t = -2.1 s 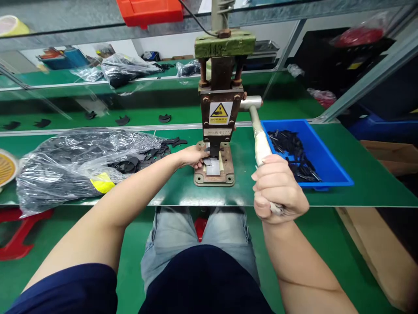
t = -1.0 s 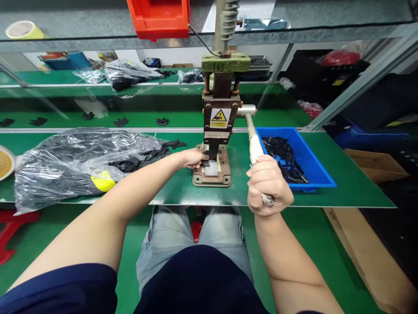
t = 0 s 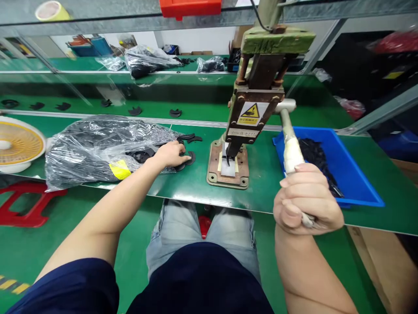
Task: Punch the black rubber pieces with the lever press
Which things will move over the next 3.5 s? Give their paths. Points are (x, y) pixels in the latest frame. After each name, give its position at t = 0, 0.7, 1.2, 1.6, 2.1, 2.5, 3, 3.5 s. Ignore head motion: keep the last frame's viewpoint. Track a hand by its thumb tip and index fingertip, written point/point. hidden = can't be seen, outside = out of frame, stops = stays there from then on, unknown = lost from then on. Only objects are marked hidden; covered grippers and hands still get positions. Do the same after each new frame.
press lever with taped handle: (292, 153) (293, 152) (293, 155) (293, 155) (293, 154) (324, 130) (389, 77) (389, 77)
curved black rubber piece: (228, 160) (228, 160) (228, 160) (228, 160) (228, 160) (228, 158) (221, 171) (214, 176)
curved black rubber piece: (188, 158) (211, 149) (218, 149) (220, 153) (220, 155) (219, 156) (209, 169) (205, 175)
left hand: (190, 157)/(184, 154) (211, 154)/(202, 155) (221, 157)/(215, 155) (223, 157)/(215, 157) (226, 157)/(215, 156) (226, 155)/(217, 158) (216, 169)/(204, 172) (215, 173)/(202, 175)

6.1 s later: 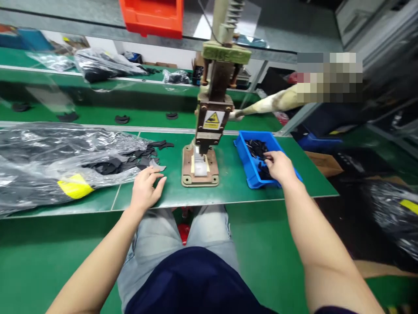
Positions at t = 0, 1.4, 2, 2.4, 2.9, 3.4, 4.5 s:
press lever with taped handle: (291, 96) (291, 96) (291, 96) (291, 96) (277, 119) (245, 148) (244, 148)
thin black plastic clip: hidden (247, 181) (217, 187) (195, 162) (202, 159) stops
left hand: (164, 179)/(163, 177) (231, 191)/(233, 180) (215, 194)/(213, 192) (197, 162)/(193, 159) (197, 161)/(199, 161) (185, 159)/(188, 155) (176, 162)/(176, 160)

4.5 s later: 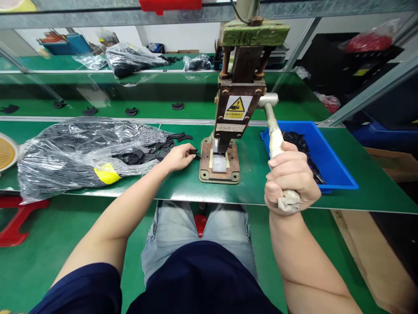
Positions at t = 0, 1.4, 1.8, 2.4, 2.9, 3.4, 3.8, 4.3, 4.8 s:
press lever with taped handle: (276, 144) (278, 143) (277, 141) (276, 141) (276, 143) (275, 142) (275, 141) (276, 142) (310, 109)
curved black rubber piece: (195, 154) (215, 157) (218, 156) stops
curved black rubber piece: (185, 137) (185, 137) (185, 137) (189, 141) (201, 150) (209, 149) (211, 148) (210, 153) (210, 152)
left hand: (193, 156)/(193, 155) (223, 148)/(216, 151) (185, 129)/(179, 138) (188, 146)/(190, 140) (203, 152)/(197, 154) (213, 150)/(206, 152) (214, 151)/(207, 152) (216, 153)/(210, 152) (216, 151)/(212, 153)
right hand: (265, 181)/(272, 187) (267, 185)/(272, 188) (268, 183)/(272, 186) (267, 181)/(272, 186) (266, 181)/(272, 186) (268, 182)/(273, 186) (268, 182)/(272, 187) (272, 183)/(274, 187) (334, 132)/(368, 96)

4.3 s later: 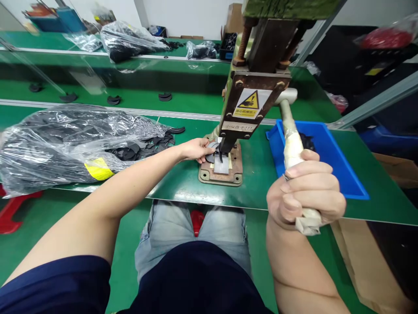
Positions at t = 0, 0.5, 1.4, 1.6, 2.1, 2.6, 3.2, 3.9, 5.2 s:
press lever with taped handle: (293, 148) (362, 112) outside stops
curved black rubber piece: (221, 155) (221, 154) (213, 185) (211, 180) (208, 175) (212, 177) (186, 103) stops
curved black rubber piece: (212, 152) (212, 151) (203, 181) (201, 176) (198, 178) (200, 177) hidden hidden hidden
thin black plastic clip: hidden hidden hidden hidden hidden hidden hidden (299, 154) (319, 177)
left hand: (219, 152)/(212, 151) (219, 150)/(214, 152) (212, 183)/(199, 183) (211, 177)/(196, 178) (207, 184)/(196, 185) (204, 171)/(196, 175) (204, 114)/(201, 117) (193, 166)/(191, 174) (193, 167)/(191, 168)

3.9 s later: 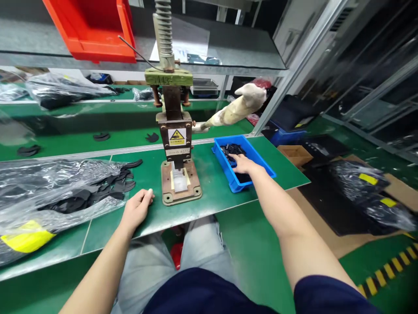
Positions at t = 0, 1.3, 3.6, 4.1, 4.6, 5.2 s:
press lever with taped handle: (232, 112) (232, 112) (207, 157) (207, 156) (208, 157) (210, 158)
thin black plastic clip: (231, 158) (233, 170) (174, 174) (175, 172) (175, 172) hidden
curved black rubber piece: hidden hidden (130, 163) (133, 160) (157, 170) (171, 175)
left hand: (152, 191)/(153, 200) (152, 191)/(150, 193) (173, 175)/(176, 175) (133, 164)/(135, 157) (161, 166)/(156, 169) (177, 169)/(171, 170)
right hand: (231, 165)/(233, 160) (231, 173)/(228, 166) (210, 194)/(217, 200) stops

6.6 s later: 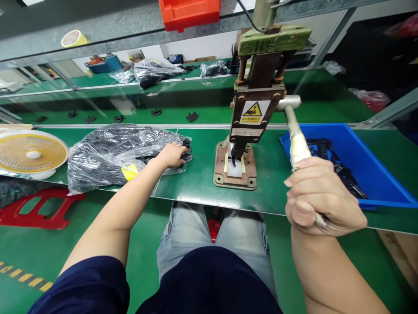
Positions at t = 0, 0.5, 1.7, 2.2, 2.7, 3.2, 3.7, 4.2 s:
press lever with taped handle: (299, 148) (300, 149) (296, 150) (295, 149) (379, 66) (391, 65) stops
curved black rubber piece: (233, 160) (233, 160) (233, 160) (233, 160) (227, 158) (223, 185) (217, 185) (215, 192)
curved black rubber piece: (187, 156) (191, 153) (226, 154) (225, 156) (219, 158) (212, 183) (209, 185) (220, 188)
left hand: (184, 162)/(187, 154) (199, 153)/(191, 155) (232, 155)/(222, 156) (233, 156)/(224, 157) (227, 153)/(216, 158) (220, 181)/(208, 183) (215, 176)/(207, 175) (220, 182)/(213, 181)
right hand: (293, 200)/(293, 207) (299, 202)/(294, 207) (301, 204)/(295, 207) (297, 203)/(294, 207) (381, 113)/outside (217, 187)/(221, 184) (220, 190)/(220, 187) (223, 193)/(222, 190)

